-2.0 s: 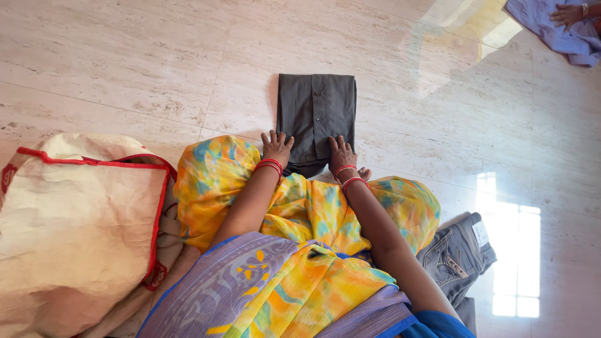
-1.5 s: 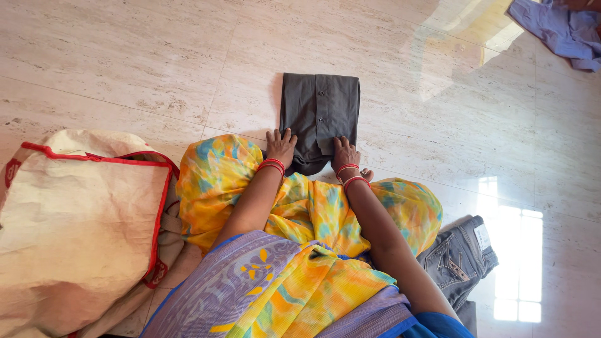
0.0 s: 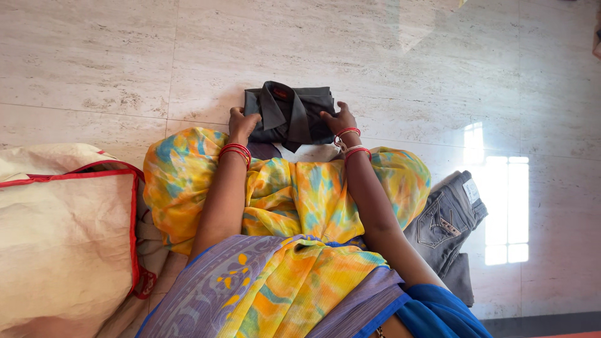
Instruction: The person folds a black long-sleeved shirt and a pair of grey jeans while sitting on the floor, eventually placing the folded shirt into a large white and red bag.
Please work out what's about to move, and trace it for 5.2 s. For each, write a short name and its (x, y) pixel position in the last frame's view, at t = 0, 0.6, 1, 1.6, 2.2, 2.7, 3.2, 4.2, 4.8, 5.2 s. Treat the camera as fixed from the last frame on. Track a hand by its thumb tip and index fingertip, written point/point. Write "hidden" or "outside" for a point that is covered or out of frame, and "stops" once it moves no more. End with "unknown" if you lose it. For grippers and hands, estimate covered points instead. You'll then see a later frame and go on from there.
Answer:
black collared shirt: (289, 115) (293, 110) (293, 108) (294, 107) (295, 105) (292, 104) (289, 111) (294, 109) (297, 110) (296, 102)
left hand: (257, 115)/(244, 110) (253, 104)/(249, 102) (285, 131)/(282, 124) (291, 130)/(292, 107) (288, 140)/(293, 120) (283, 139)/(291, 118) (288, 141)/(284, 126) (296, 149)/(295, 126) (264, 101)/(255, 89) (265, 119)/(260, 123)
right hand: (322, 114)/(340, 103) (329, 101)/(335, 100) (306, 117)/(314, 116) (315, 108)/(313, 107) (306, 112)/(308, 100) (311, 115)/(318, 95) (324, 113)/(329, 107) (297, 110)/(313, 92) (291, 131)/(308, 98) (304, 121)/(321, 88)

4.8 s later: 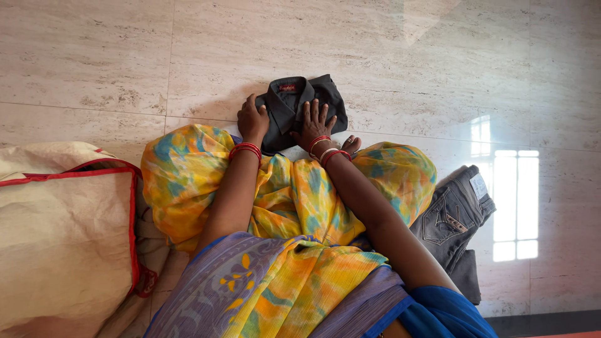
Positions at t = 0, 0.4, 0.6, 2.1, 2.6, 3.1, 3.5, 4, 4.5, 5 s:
black collared shirt: (297, 114) (296, 106) (296, 107) (292, 110) (292, 110) (288, 109) (285, 108) (285, 112) (305, 119) (305, 121)
left hand: (263, 106)/(254, 95) (265, 124)/(261, 128) (267, 130)/(263, 134) (267, 127)/(261, 131) (270, 94)/(265, 94) (258, 94)/(255, 97) (255, 97)/(245, 99) (271, 107)/(250, 115) (299, 124)/(279, 128) (294, 118)/(290, 134)
right hand: (291, 135)/(308, 102) (305, 124)/(320, 90) (303, 133)/(318, 102) (290, 129)/(295, 102) (293, 135)/(291, 108) (291, 139)/(286, 112) (283, 129)/(286, 112) (299, 107)/(325, 93) (313, 119)/(332, 118) (311, 125)/(322, 115)

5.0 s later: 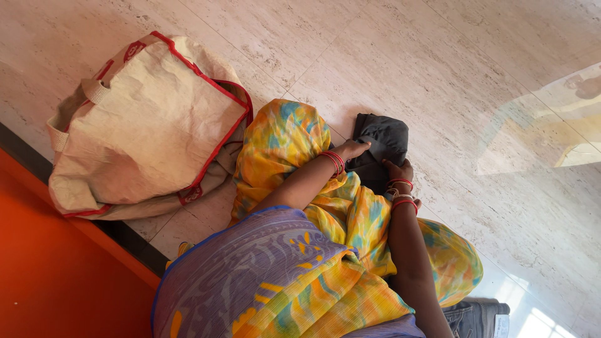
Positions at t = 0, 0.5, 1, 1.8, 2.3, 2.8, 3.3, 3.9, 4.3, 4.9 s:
black collared shirt: (378, 152) (368, 147) (373, 147) (377, 149) (382, 151) (411, 133) (300, 170) (292, 185) (210, 134) hidden
large cream bag with red trim: (147, 129) (147, 129) (147, 129) (147, 129) (153, 135) (156, 138) (169, 135) (167, 133) (152, 123) (162, 125)
left hand: (371, 144)/(356, 153) (370, 139)/(364, 147) (375, 140)/(370, 148) (223, 143)/(212, 118) (206, 136)/(201, 138) (119, 87)/(116, 99) (236, 167)/(215, 147) (165, 130)/(161, 124) (117, 88)/(104, 92) (224, 152)/(212, 139)
right hand: (384, 159)/(396, 156) (373, 159)/(382, 137) (352, 169)/(374, 151) (364, 165)/(375, 154) (374, 168)/(383, 156) (409, 153)/(416, 143) (324, 186)/(319, 167) (317, 198)/(309, 180) (227, 147)/(225, 118) (225, 202)/(207, 173)

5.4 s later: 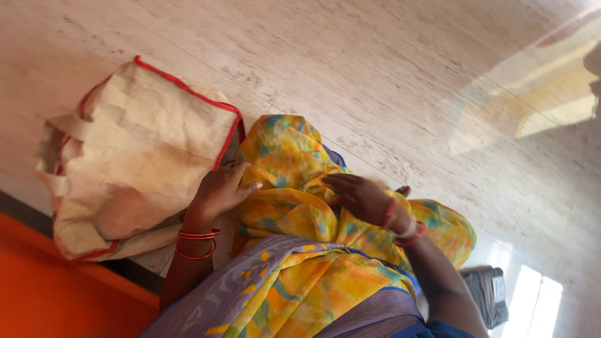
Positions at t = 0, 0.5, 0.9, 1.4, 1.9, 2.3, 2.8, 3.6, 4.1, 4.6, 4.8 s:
grey jeans: (482, 298) (482, 298) (482, 298) (474, 318) (484, 285) (502, 211) (373, 129) (376, 119) (356, 102) (341, 109) (353, 91)
left hand: (260, 185)/(248, 163) (346, 202)/(350, 186) (365, 230)/(374, 217) (366, 226)/(374, 213) (365, 216)/(368, 205) (342, 175)/(344, 164) (346, 127)/(346, 121) (357, 141)/(357, 127) (315, 88)/(312, 89) (260, 72)/(255, 69) (273, 79)/(270, 65)
right hand: (336, 199)/(323, 179) (506, 280)/(520, 276) (494, 312)/(507, 308) (449, 303)/(474, 326) (472, 262)/(476, 263) (497, 132)/(513, 134) (317, 151)/(316, 151) (388, 154)/(389, 153) (389, 151)/(391, 149) (415, 155)/(413, 149) (461, 134)/(459, 126)

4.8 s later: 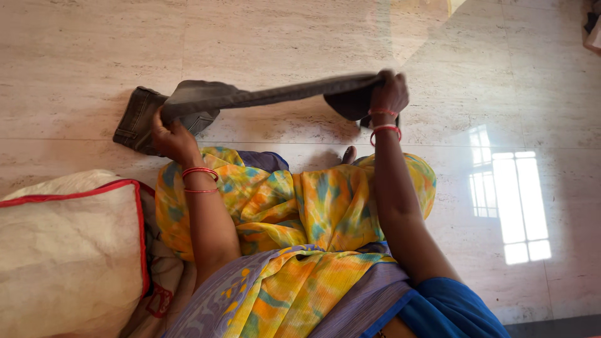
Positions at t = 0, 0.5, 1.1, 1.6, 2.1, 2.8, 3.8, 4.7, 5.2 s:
grey jeans: (254, 98) (236, 122) (257, 121) (258, 115) (228, 107) (229, 106) (231, 107) (227, 117) (225, 112)
left hand: (172, 116)/(160, 105) (139, 128)/(115, 132) (232, 121)/(205, 98) (257, 130)/(227, 119) (238, 132)/(226, 117) (253, 145)/(244, 128) (218, 118)/(205, 114) (205, 119)/(184, 126) (275, 138)/(261, 118)
right hand: (385, 81)/(380, 75) (328, 161)/(321, 140) (345, 131)/(348, 116) (343, 135)/(348, 116) (346, 120)/(347, 109) (363, 98)/(362, 102) (361, 127)/(367, 127) (356, 128)/(367, 120) (290, 138)/(300, 114)

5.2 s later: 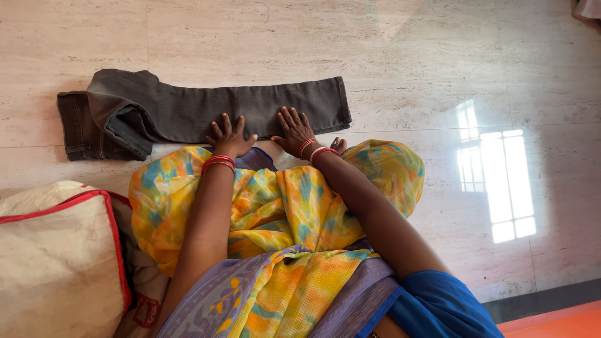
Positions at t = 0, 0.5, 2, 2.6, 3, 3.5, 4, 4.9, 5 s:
left hand: (257, 137)/(241, 117) (258, 145)/(244, 118) (256, 168)/(242, 113) (263, 153)/(245, 115) (262, 151)/(244, 115) stops
right hand: (273, 136)/(281, 110) (300, 111)/(325, 95) (314, 94)/(337, 79) (337, 109)/(346, 111) (334, 109)/(341, 110) (333, 111)/(340, 111) stops

